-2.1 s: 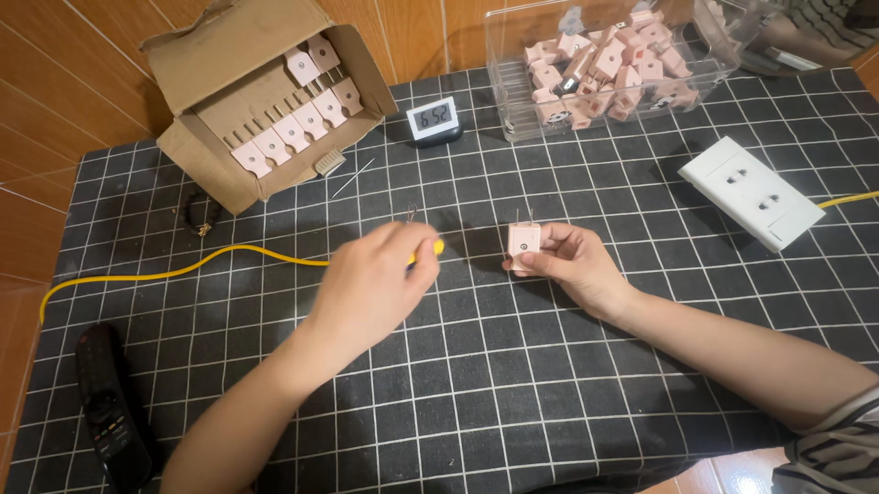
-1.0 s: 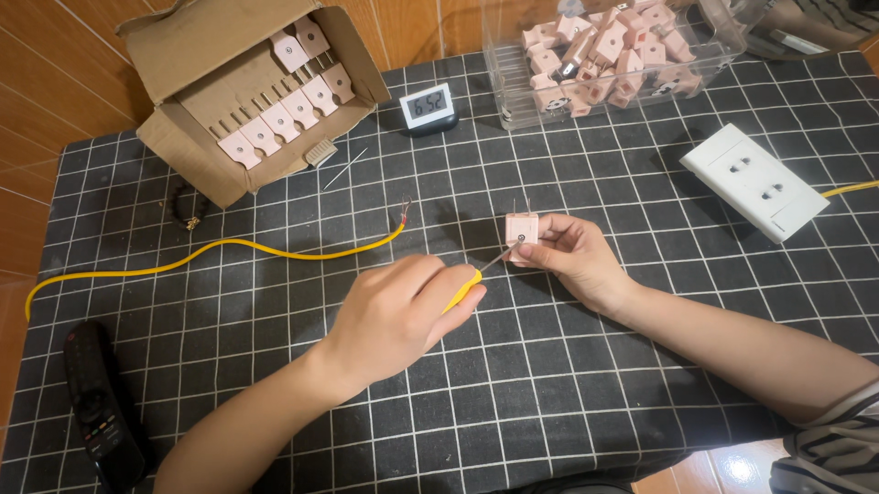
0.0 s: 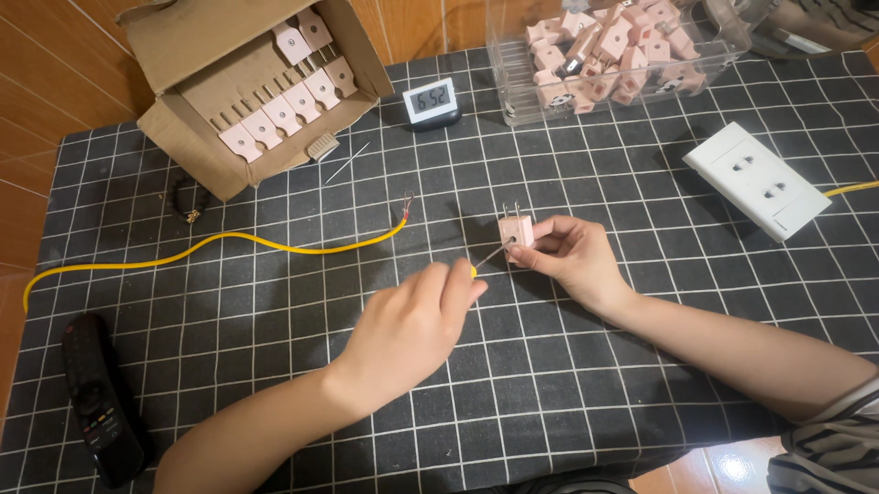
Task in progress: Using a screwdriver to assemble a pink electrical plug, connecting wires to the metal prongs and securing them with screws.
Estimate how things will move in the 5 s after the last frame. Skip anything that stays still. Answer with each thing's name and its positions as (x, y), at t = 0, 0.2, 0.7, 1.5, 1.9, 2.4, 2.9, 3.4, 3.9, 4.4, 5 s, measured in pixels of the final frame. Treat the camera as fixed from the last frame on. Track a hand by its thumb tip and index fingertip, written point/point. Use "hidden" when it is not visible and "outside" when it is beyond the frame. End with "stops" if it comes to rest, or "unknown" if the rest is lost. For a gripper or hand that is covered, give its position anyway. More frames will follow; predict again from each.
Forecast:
yellow-handled screwdriver: (474, 270) (472, 272) (473, 268) (478, 264) (479, 251) (476, 251) (475, 262) (479, 255) (479, 262) (477, 251) (486, 251)
pink electrical plug: (516, 236) (516, 235) (517, 234) (519, 230) (530, 220) (557, 207) (548, 220) (541, 217) (543, 218) (557, 190) (506, 263)
left hand: (473, 286)/(464, 265) (482, 287)/(462, 258) (481, 284)/(472, 251) (474, 281)/(482, 275) (466, 271)/(482, 253) (463, 261)/(482, 234) (476, 270)/(493, 263) (468, 267)/(483, 242) (480, 265)/(494, 258) (477, 260)/(480, 242) (492, 274)/(498, 231)
right hand: (508, 255)/(517, 240) (509, 255)/(518, 240) (509, 254)/(518, 239) (509, 248)/(518, 237) (518, 234)/(527, 229) (549, 226)/(567, 208) (540, 239)/(561, 220) (535, 237)/(549, 218) (537, 238)/(555, 221) (553, 200)/(557, 188) (511, 269)/(504, 239)

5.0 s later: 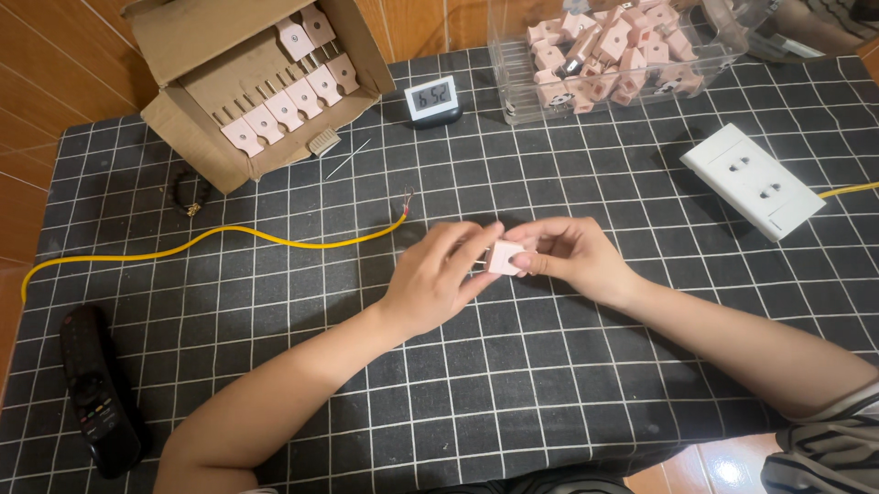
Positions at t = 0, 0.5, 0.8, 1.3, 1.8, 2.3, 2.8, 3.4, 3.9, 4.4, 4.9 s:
pink electrical plug: (505, 258) (506, 284) (504, 288) (506, 276) (513, 268) (513, 281) (515, 264) (520, 274) (523, 271) (524, 278) (535, 255)
left hand: (491, 268)/(498, 225) (502, 283)/(500, 254) (510, 295)/(503, 264) (511, 301)/(515, 274) (499, 281)/(503, 262) (497, 273)/(504, 253) (496, 274)/(493, 245) (506, 286)/(493, 264) (511, 290)/(501, 265) (513, 289)/(510, 258) (487, 266)/(501, 236)
right hand: (510, 263)/(503, 234) (506, 296)/(501, 272) (499, 305)/(499, 271) (507, 289)/(501, 255) (514, 283)/(519, 244) (519, 295)/(519, 272) (523, 281)/(526, 240) (525, 294)/(524, 266) (522, 291)/(526, 250) (511, 299)/(516, 259) (520, 275)/(528, 237)

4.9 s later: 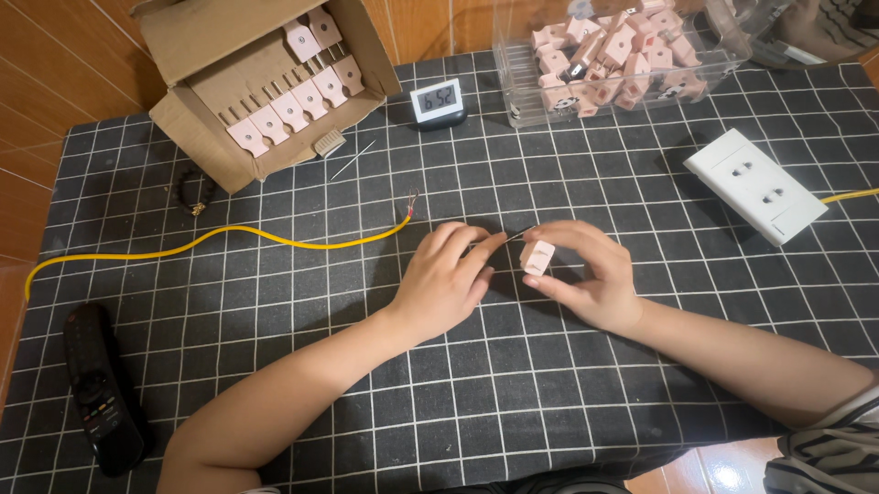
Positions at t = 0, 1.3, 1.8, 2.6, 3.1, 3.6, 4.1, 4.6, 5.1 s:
yellow-handled screwdriver: (494, 244) (468, 279) (473, 285) (467, 287) (469, 280) (471, 269) (464, 249) stops
pink electrical plug: (537, 257) (540, 249) (529, 260) (525, 260) (526, 258) (546, 238) (530, 224) stops
left hand: (489, 267)/(503, 237) (454, 304)/(465, 286) (462, 301)/(471, 296) (452, 303)/(468, 299) (453, 295)/(471, 288) (459, 291)/(460, 270) (442, 273)/(463, 259) (465, 281)/(477, 265) (467, 264)/(459, 249)
right hand: (522, 276)/(531, 239) (530, 269)/(535, 230) (526, 279)/(525, 237) (519, 278)/(519, 239) (519, 276)/(519, 237) (531, 235)/(529, 228) (548, 220)/(514, 205) (543, 231)/(525, 204) (539, 235)/(528, 204)

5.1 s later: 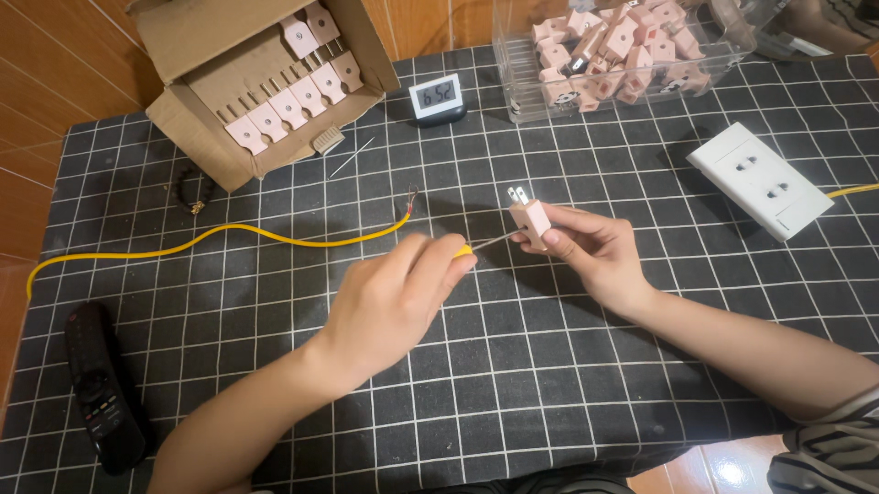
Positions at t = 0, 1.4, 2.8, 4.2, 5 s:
yellow-handled screwdriver: (470, 250) (471, 245) (474, 228) (475, 247) (475, 247)
pink electrical plug: (532, 224) (538, 212) (564, 188) (382, 122) (283, 57)
left hand: (467, 263)/(459, 247) (474, 262)/(466, 244) (469, 243)/(470, 224) (387, 132)/(375, 99) (291, 69)/(278, 55)
right hand: (540, 232)/(530, 201) (544, 221)/(535, 191) (559, 212)/(582, 159) (515, 283)/(506, 251) (513, 286)/(502, 277)

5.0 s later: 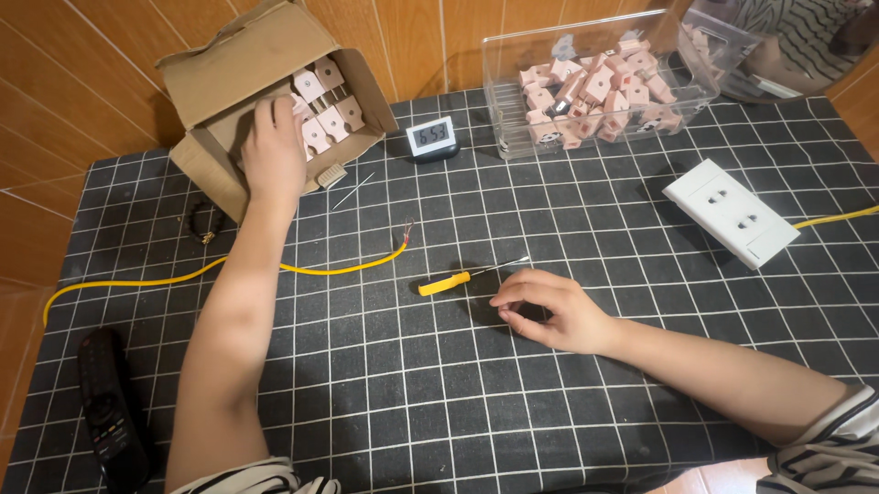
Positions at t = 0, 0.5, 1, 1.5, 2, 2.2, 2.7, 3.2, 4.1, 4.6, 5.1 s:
yellow-handled screwdriver: (467, 276) (467, 276) (467, 276) (467, 276) (467, 276) (467, 276) (467, 276) (467, 276) (463, 263) (475, 268) (469, 250)
pink electrical plug: (541, 128) (541, 128) (541, 128) (541, 128) (541, 128) (547, 124) (559, 154) (519, 250) (526, 231) (522, 233) (544, 219)
left hand: (301, 115)/(289, 103) (278, 116)/(282, 106) (298, 133)/(297, 108) (545, 77)/(553, 90) (548, 129)/(549, 95) (535, 116)/(543, 98) (546, 142)/(558, 134) (463, 273)/(466, 253) (446, 274)/(468, 267) (454, 280)/(479, 273) (460, 259)/(469, 241)
right hand: (500, 313)/(490, 305) (502, 320)/(491, 310) (498, 319)/(489, 317) (503, 333)/(493, 329) (506, 319)/(498, 316) (506, 319)/(498, 316) (512, 286)/(492, 275) (536, 244)/(497, 244) (545, 230)/(514, 225) (540, 238)/(524, 224) (547, 229)/(546, 204)

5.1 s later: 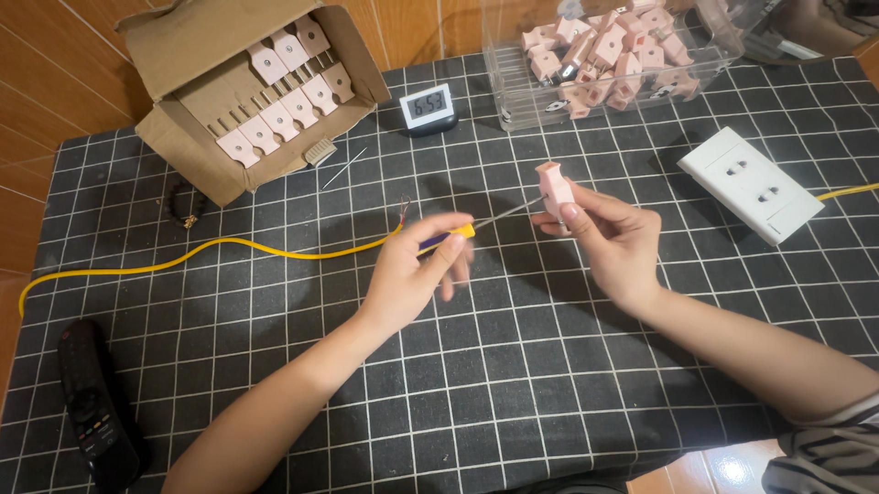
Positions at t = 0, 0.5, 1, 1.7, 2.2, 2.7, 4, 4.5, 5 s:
pink electrical plug: (556, 193) (560, 202) (553, 208) (548, 210) (544, 214) stops
left hand: (462, 239)/(471, 220) (460, 239)/(464, 203) (449, 242)/(463, 228) (451, 245)/(455, 210) (445, 233)/(452, 219) (455, 243)/(454, 212) (442, 231)/(455, 221) (456, 244)/(458, 224) (452, 235)/(457, 221)
right hand: (557, 205)/(557, 177) (559, 219)/(562, 192) (555, 225)/(557, 195) (548, 223)/(547, 196) (547, 226)/(546, 198) (542, 226)/(541, 199) (539, 223)/(537, 200) stops

